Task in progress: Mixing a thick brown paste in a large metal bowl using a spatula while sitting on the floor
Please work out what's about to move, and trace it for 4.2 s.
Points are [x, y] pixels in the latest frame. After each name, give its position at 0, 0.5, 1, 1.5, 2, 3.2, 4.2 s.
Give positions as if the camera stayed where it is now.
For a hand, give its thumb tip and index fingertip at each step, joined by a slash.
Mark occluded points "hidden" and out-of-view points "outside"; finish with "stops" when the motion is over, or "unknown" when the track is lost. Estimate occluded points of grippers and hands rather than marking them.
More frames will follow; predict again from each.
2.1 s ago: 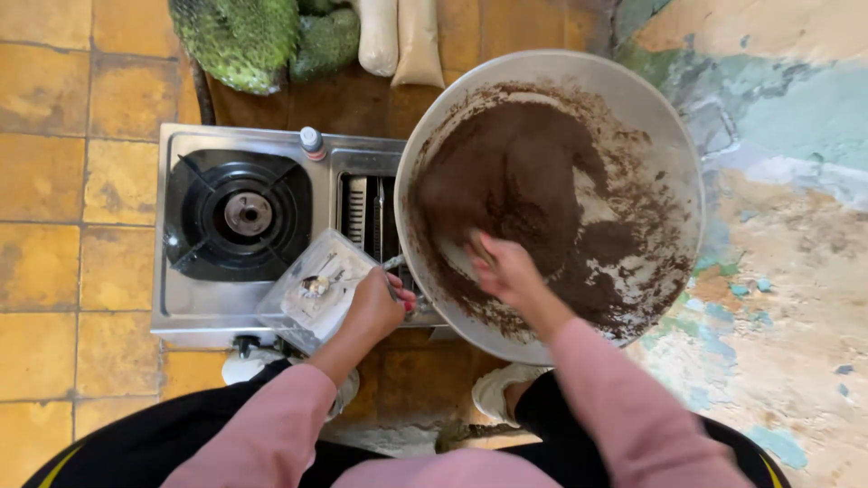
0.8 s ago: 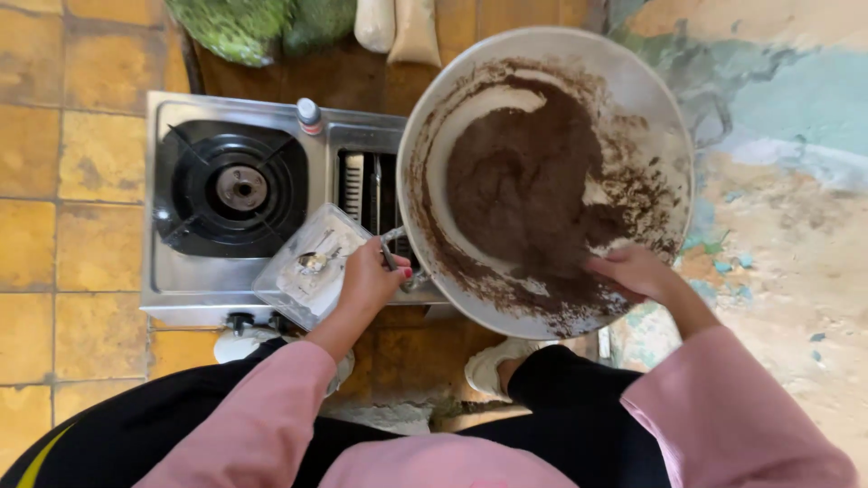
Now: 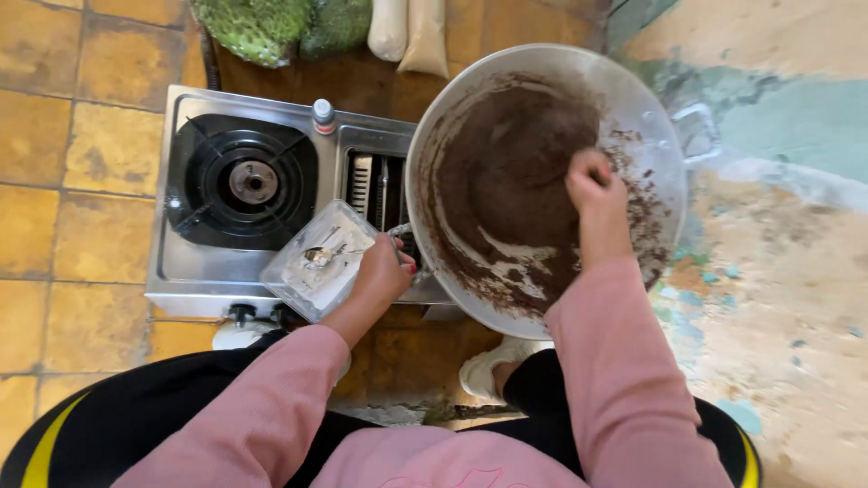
paste-coated spatula: [580, 160] [617, 270] [548, 192] [539, 237] [485, 190] [462, 185] [569, 236]
left hand: [412, 269]/[397, 249] [425, 269]/[405, 253] [416, 260]/[402, 242] [420, 262]/[408, 246] [419, 269]/[403, 244] [417, 273]/[410, 251] [413, 245]/[413, 244]
right hand: [598, 160]/[606, 160] [646, 284]/[648, 296] [551, 192]/[560, 205] [544, 273]/[550, 281] [481, 218]/[485, 221] [469, 178]/[458, 178] [566, 232]/[572, 254]

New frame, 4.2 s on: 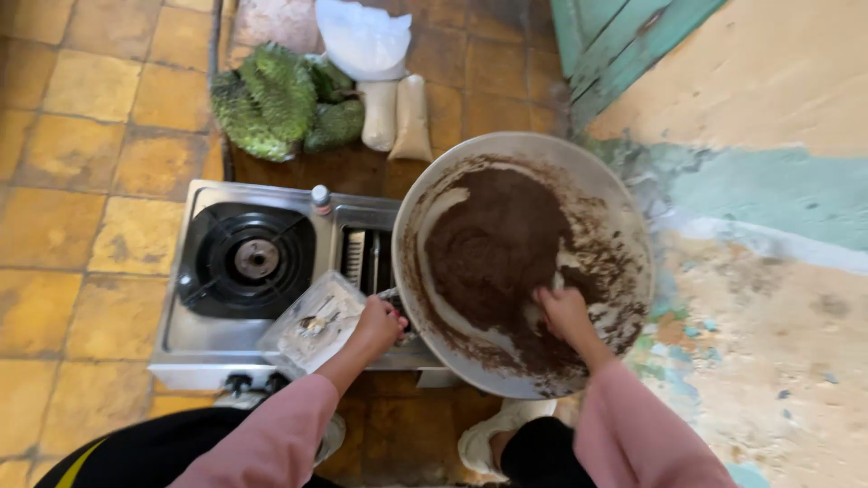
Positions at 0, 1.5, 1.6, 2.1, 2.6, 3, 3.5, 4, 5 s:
paste-coated spatula: [538, 298] [571, 312] [589, 316] [543, 207] [463, 252] [506, 342] [546, 287] [507, 306] [587, 342]
left hand: [394, 312]/[395, 311] [410, 339]/[396, 315] [403, 339]/[392, 316] [398, 344]/[387, 322] [402, 331]/[392, 312] stops
right hand: [535, 294]/[544, 315] [584, 314]/[608, 341] [610, 321]/[623, 342] [557, 215]/[577, 230] [476, 273]/[484, 280] [508, 382]/[511, 387] [569, 314]/[591, 330] [520, 304]/[530, 324] [600, 336]/[617, 356]

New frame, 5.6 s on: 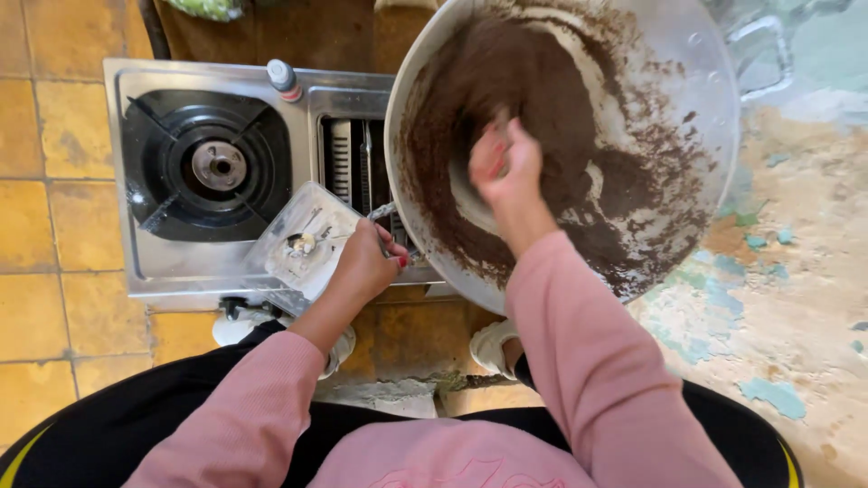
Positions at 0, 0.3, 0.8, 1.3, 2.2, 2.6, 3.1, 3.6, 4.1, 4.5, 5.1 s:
paste-coated spatula: [496, 125] [599, 120] [603, 225] [543, 139] [525, 179] [578, 163] [691, 197] [607, 233] [654, 209] [608, 195] [584, 76]
left hand: [402, 266]/[387, 244] [393, 265]/[378, 243] [399, 264]/[383, 239] [402, 269]/[387, 249] [408, 270]/[390, 246] [415, 274]/[402, 250] [375, 222]/[382, 217] [376, 224]/[381, 219] [380, 228]/[385, 226] [391, 240]/[385, 225] [391, 263]/[376, 239]
right hand: [508, 120]/[503, 133] [605, 137]/[619, 151] [620, 230]/[622, 262] [526, 156]/[550, 164] [531, 206]/[532, 212] [596, 208]/[623, 217] [680, 239]/[694, 252] [615, 259]/[632, 276] [675, 221]/[670, 249] [606, 228]/[622, 256] [576, 102]/[599, 122]

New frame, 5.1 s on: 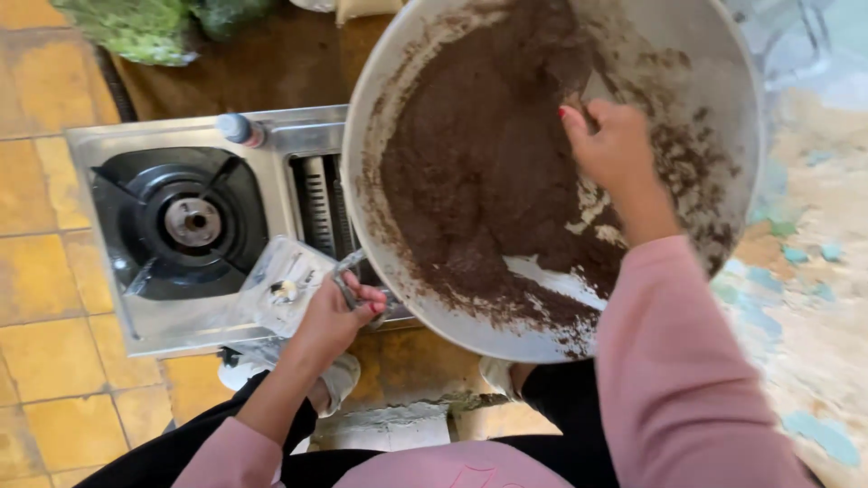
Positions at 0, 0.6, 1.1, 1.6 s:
paste-coated spatula: [570, 84] [476, 238] [674, 242] [601, 295]
left hand: [375, 307]/[356, 284] [385, 298]/[365, 276] [372, 299]/[356, 274] [356, 287]/[352, 267]
right hand: [562, 115]/[592, 134] [482, 273]/[488, 264] [700, 287]/[730, 285] [624, 331]/[624, 338]

